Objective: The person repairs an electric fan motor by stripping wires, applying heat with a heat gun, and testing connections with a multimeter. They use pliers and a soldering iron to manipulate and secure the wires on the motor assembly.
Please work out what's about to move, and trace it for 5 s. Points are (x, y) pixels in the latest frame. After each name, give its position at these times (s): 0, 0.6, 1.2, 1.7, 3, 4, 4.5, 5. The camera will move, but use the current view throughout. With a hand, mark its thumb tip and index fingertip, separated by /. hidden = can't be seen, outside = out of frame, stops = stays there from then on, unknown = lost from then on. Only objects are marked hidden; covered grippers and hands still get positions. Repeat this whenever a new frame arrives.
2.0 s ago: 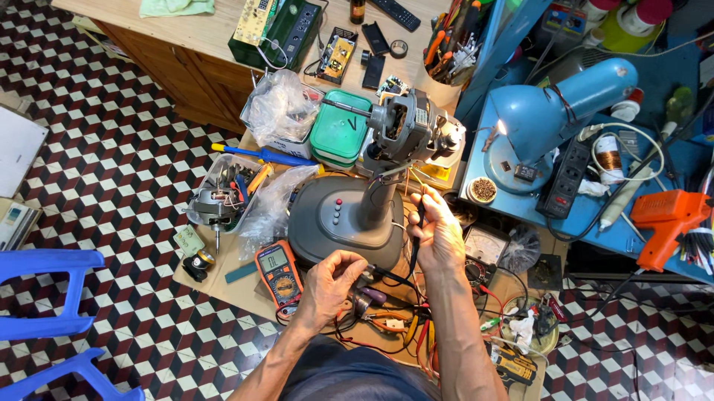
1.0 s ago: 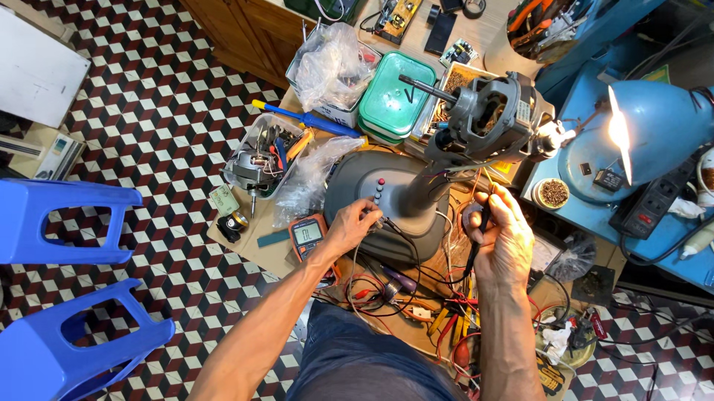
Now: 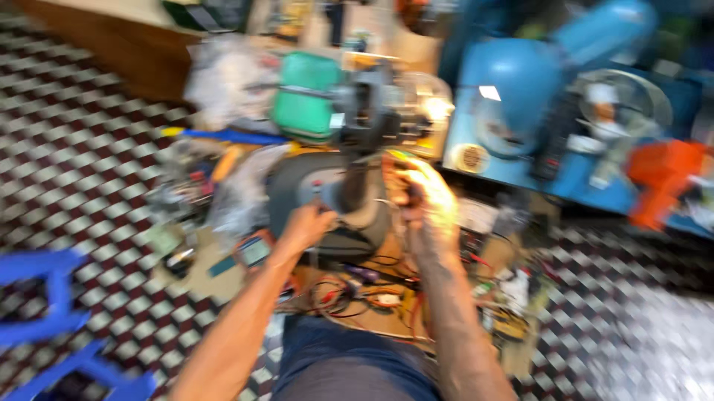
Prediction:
black test probe: hidden (345, 230) (346, 224) hidden (376, 228) (380, 201) stops
white power cord with plug: (309, 294) (305, 299) (315, 290) (313, 294) (350, 324) (355, 321) (357, 317) (371, 315)
left hand: (334, 213)/(330, 212) (333, 222)/(330, 222) (330, 212)/(326, 211) (333, 211)/(330, 208) (358, 207)/(357, 204) (353, 187)/(361, 195) (364, 193)/(370, 189) (370, 200)/(368, 197)
right hand: (416, 175)/(411, 161) (417, 168)/(413, 156) (410, 171)/(404, 160) (412, 170)/(408, 157) (409, 173)/(405, 159) (389, 180)/(389, 168) stops

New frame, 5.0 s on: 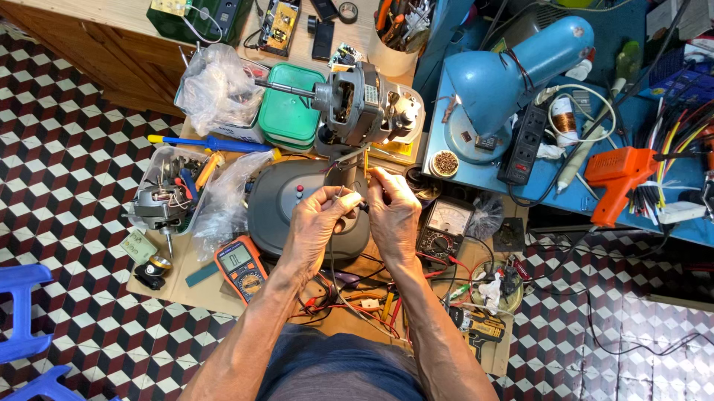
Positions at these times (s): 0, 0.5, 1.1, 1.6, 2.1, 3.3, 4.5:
black test probe: hidden hidden (600, 323) (593, 360) hidden hidden hidden
black test probe: (363, 206) (354, 236) (292, 281) (350, 261) hidden (237, 189) (237, 189)
red test probe: hidden hidden (426, 307) (426, 307) (426, 307) (426, 307) (351, 267)
white power cord with plug: (355, 310) (344, 311) (359, 340) (379, 364) (409, 353) (323, 346) (343, 335)
left hand: (354, 198)/(353, 196) (330, 213)/(332, 210) (249, 263)/(254, 263) (306, 268)/(308, 264) (397, 350)/(391, 327) (217, 263)/(220, 273) (333, 245)/(340, 237)
right hand: (374, 181)/(375, 167) (382, 178)/(379, 167) (639, 318)/(621, 306) (647, 354)/(629, 343) unknown

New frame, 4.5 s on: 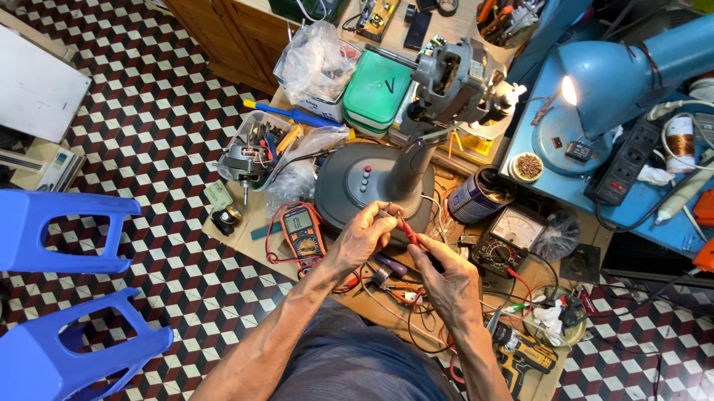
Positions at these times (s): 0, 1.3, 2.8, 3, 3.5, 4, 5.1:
red test probe: (411, 235) (398, 245) (406, 252) (406, 252) (395, 259) (391, 270) (408, 224)
white power cord with plug: (385, 306) (396, 310) (400, 301) (401, 300) (398, 313) (394, 321) (390, 309)
left hand: (392, 219)/(399, 213) (381, 215)/(386, 219) (382, 219)/(387, 224) (383, 219)/(387, 224) (384, 227)/(389, 227) (385, 231)/(389, 233) (398, 215)/(400, 208)
right hand: (413, 251)/(419, 234) (466, 172)/(466, 153) (463, 170)/(460, 155) (461, 167)/(458, 154) (466, 165)/(466, 150) (469, 165)/(469, 150) (414, 240)/(413, 227)

